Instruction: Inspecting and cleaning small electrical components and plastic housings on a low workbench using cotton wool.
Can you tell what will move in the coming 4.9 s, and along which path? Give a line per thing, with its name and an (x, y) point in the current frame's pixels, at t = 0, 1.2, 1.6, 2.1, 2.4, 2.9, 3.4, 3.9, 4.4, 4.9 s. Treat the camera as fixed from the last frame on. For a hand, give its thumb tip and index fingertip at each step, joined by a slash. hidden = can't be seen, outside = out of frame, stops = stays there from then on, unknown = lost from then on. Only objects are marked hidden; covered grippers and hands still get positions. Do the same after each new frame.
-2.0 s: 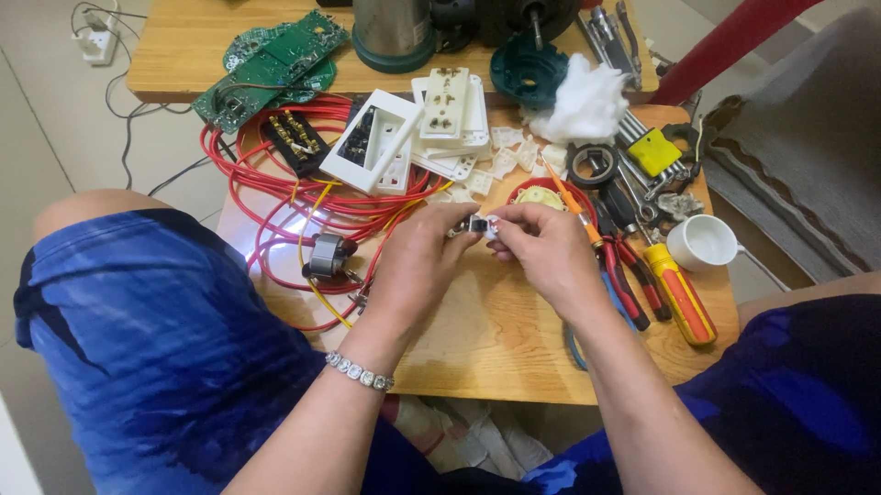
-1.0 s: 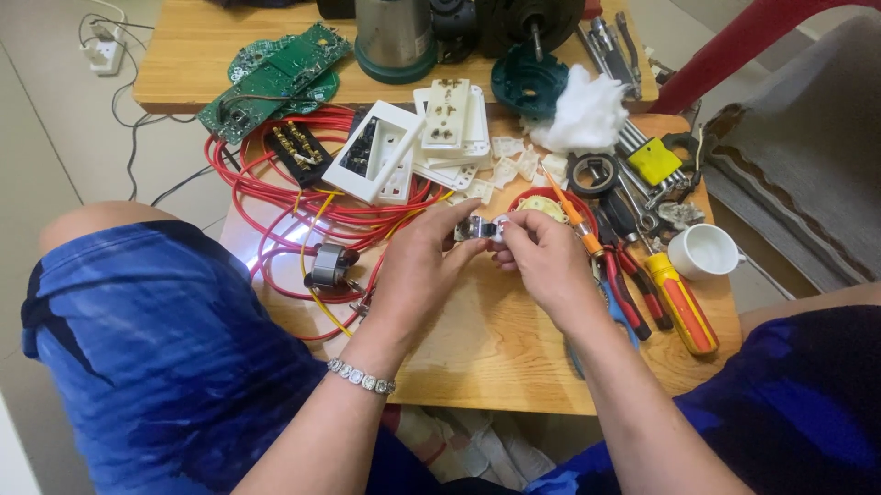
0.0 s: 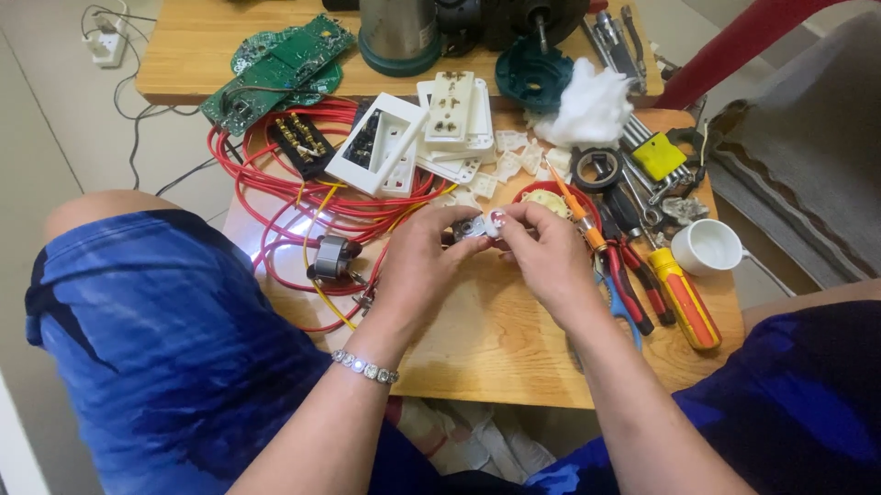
small black and metal electrical switch: (472, 228) (479, 229) (478, 223) (438, 228) (433, 228) (442, 225) (451, 223) (467, 222) (475, 228) (468, 224)
small wad of white cotton wool: (493, 223) (500, 219) (490, 212) (457, 236) (447, 245) (457, 237) (466, 230) (474, 228) (482, 224) (480, 219)
left hand: (490, 246)/(478, 213) (482, 231)/(474, 208) (469, 212)/(467, 212) (408, 185)/(451, 222) (430, 207)/(446, 228) (398, 183)/(445, 220) (425, 193)/(472, 208) (457, 204)/(480, 229) (468, 211)/(488, 234) (443, 194)/(479, 224)
right hand: (502, 223)/(493, 220) (506, 218)/(497, 212) (496, 214)/(493, 210) (461, 243)/(459, 229) (444, 251)/(443, 239) (460, 246)/(459, 235) (467, 237)/(467, 227) (474, 232)/(477, 220) (493, 224)/(497, 213) (495, 225)/(489, 214)

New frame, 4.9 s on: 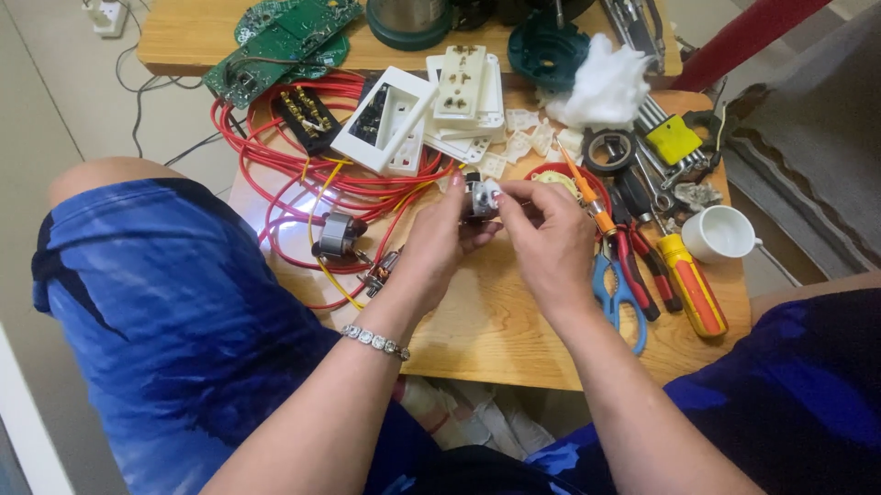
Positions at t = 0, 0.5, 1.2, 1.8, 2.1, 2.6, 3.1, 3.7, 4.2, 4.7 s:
small black and metal electrical switch: (478, 199) (479, 198) (475, 195) (465, 181) (464, 181) (463, 180) (473, 184) (462, 183) stops
left hand: (454, 168)/(489, 201) (468, 171)/(487, 231) (458, 168)/(485, 228) (474, 180)/(487, 182) (482, 182)/(494, 185) (475, 174)/(491, 173) (482, 188)/(493, 188) (478, 186)/(480, 174) (481, 183)/(482, 173) (467, 178)/(467, 186)
right hand: (506, 200)/(501, 189) (496, 200)/(495, 186) (497, 199)/(490, 188) (499, 199)/(493, 184) (495, 204)/(493, 186) (480, 216)/(480, 201) (507, 198)/(504, 186) (486, 212)/(486, 199) (483, 205)/(488, 194) (480, 210)/(482, 193)

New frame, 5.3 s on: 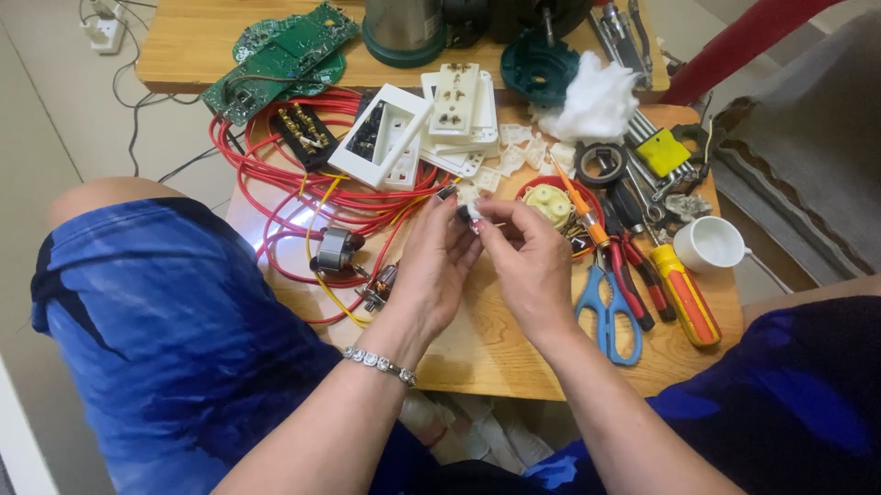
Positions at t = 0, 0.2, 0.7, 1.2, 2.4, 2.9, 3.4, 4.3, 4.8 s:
small wad of white cotton wool: (474, 212) (477, 214) (487, 204) (478, 207) (487, 210) (477, 209) (492, 207) (502, 189) (465, 220)
left hand: (456, 188)/(448, 186) (459, 194)/(445, 191) (461, 196)/(447, 181) (465, 195)/(441, 176) (478, 202)/(447, 176) (468, 200)/(437, 181) (465, 199)/(449, 177) (462, 195)/(456, 182) (444, 199)/(444, 189)
right hand: (479, 227)/(477, 211) (484, 226)/(480, 210) (499, 216)/(498, 202) (488, 223)/(486, 207) (485, 218)/(499, 210) (488, 221)/(487, 208) (497, 212)/(504, 202) (504, 198)/(509, 186) (471, 226)/(475, 213)

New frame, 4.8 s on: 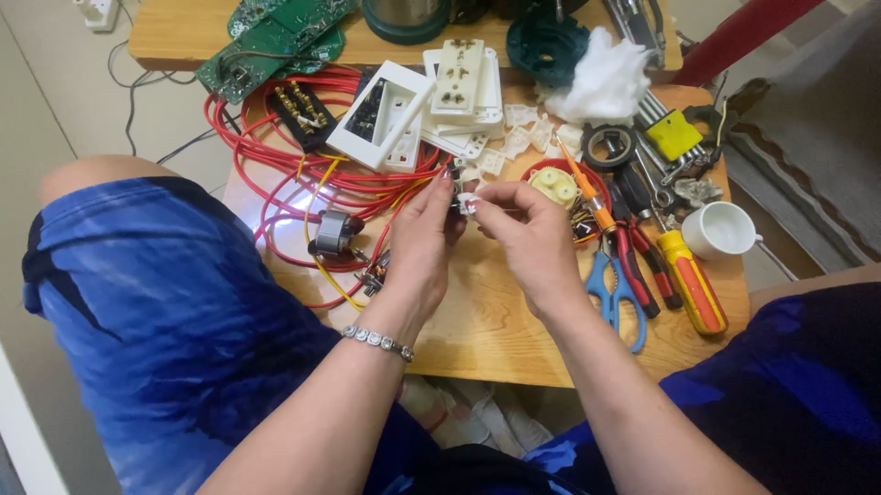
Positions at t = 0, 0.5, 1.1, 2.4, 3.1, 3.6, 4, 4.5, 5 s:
small black and metal electrical switch: (458, 190) (456, 188) (473, 197) (485, 198) (483, 201) (477, 199) (477, 196) (469, 185) (481, 195)
small wad of white cotton wool: (467, 202) (467, 204) (489, 199) (503, 182) (489, 194) (486, 197) (486, 199) (502, 184) (491, 192)
left hand: (445, 182)/(446, 171) (436, 168)/(455, 162) (458, 176)/(478, 192) (463, 185)/(482, 189) (464, 189)/(480, 186) (461, 190)/(475, 188) (461, 187)/(478, 183) (453, 189)/(459, 170) (473, 205)/(476, 167)
right hand: (473, 208)/(478, 195) (471, 206)/(475, 196) (484, 205)/(497, 195) (506, 191)/(510, 181) (503, 196)/(499, 183) (495, 203)/(489, 190) (499, 206)/(492, 196) (514, 190)/(512, 173) (505, 200)/(502, 187)

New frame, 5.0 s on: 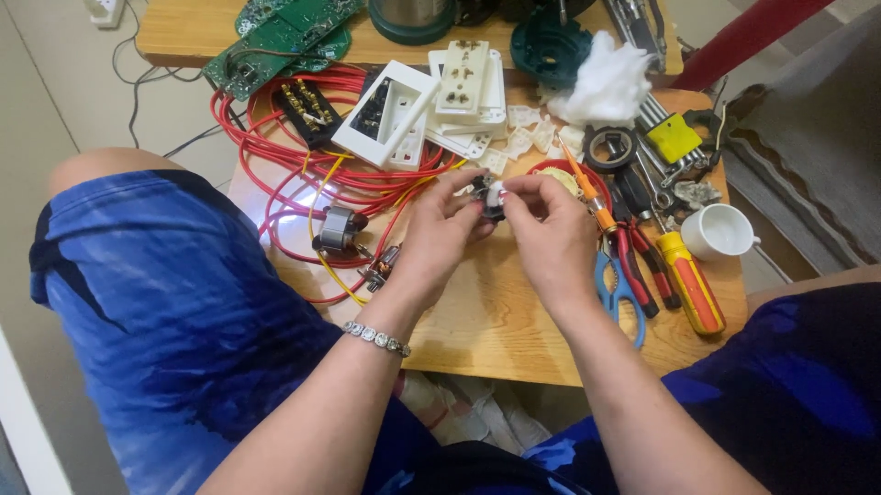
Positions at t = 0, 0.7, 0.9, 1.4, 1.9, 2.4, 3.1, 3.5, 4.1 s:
small black and metal electrical switch: (485, 197) (482, 200) (480, 200) (459, 195) (486, 186) (484, 186) (495, 187) (494, 180) (497, 178)
small wad of white cotton wool: (496, 194) (492, 207) (511, 185) (477, 191) (488, 189) (478, 196) (488, 209) (500, 195) (507, 177)
left hand: (477, 206)/(480, 169) (473, 205)/(485, 178) (465, 203)/(468, 179) (471, 203)/(469, 178) (468, 171)/(470, 171) (464, 173)/(476, 162) (478, 180)/(483, 163) (477, 170)/(485, 153) (497, 188)/(484, 158)
right hand: (509, 202)/(506, 189) (494, 214)/(496, 203) (509, 195)/(518, 181) (483, 207)/(481, 195) (496, 197)/(497, 185) (485, 207)/(483, 197) (494, 207)/(497, 206) (507, 196)/(512, 197) (510, 192)/(516, 183)

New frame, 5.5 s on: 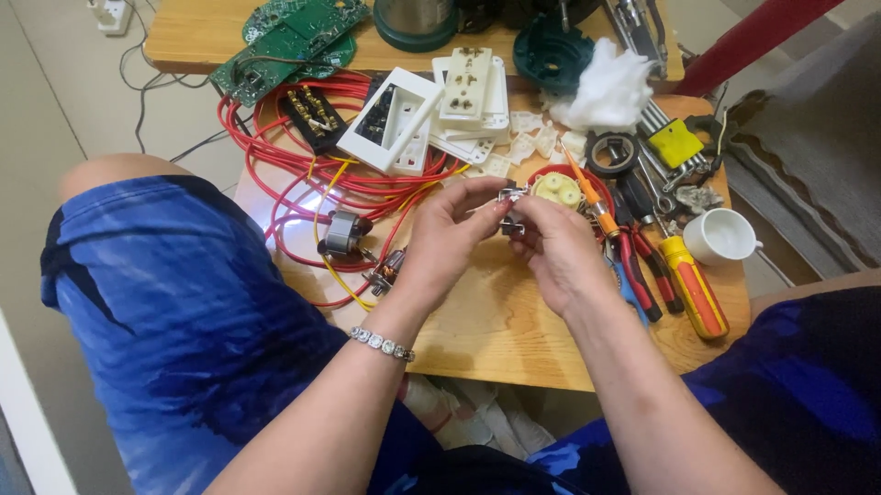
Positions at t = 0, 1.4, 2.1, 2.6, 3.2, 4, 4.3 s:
small black and metal electrical switch: (511, 210) (495, 208) (496, 210) (488, 209) stops
small wad of white cotton wool: (511, 197) (494, 206) (498, 208) (489, 207) (492, 201) (488, 208) (485, 211)
left hand: (507, 207)/(501, 178) (487, 192)/(480, 176) (488, 194)/(485, 176) (483, 193)/(481, 175) (482, 190)/(484, 174) (481, 191)/(483, 192) (479, 185)/(485, 196)
right hand: (513, 203)/(515, 201) (489, 208)/(491, 201) (496, 211)/(500, 204) (492, 215)/(491, 202) (496, 210)/(494, 201) (494, 214)/(488, 210) (492, 215)/(489, 208)

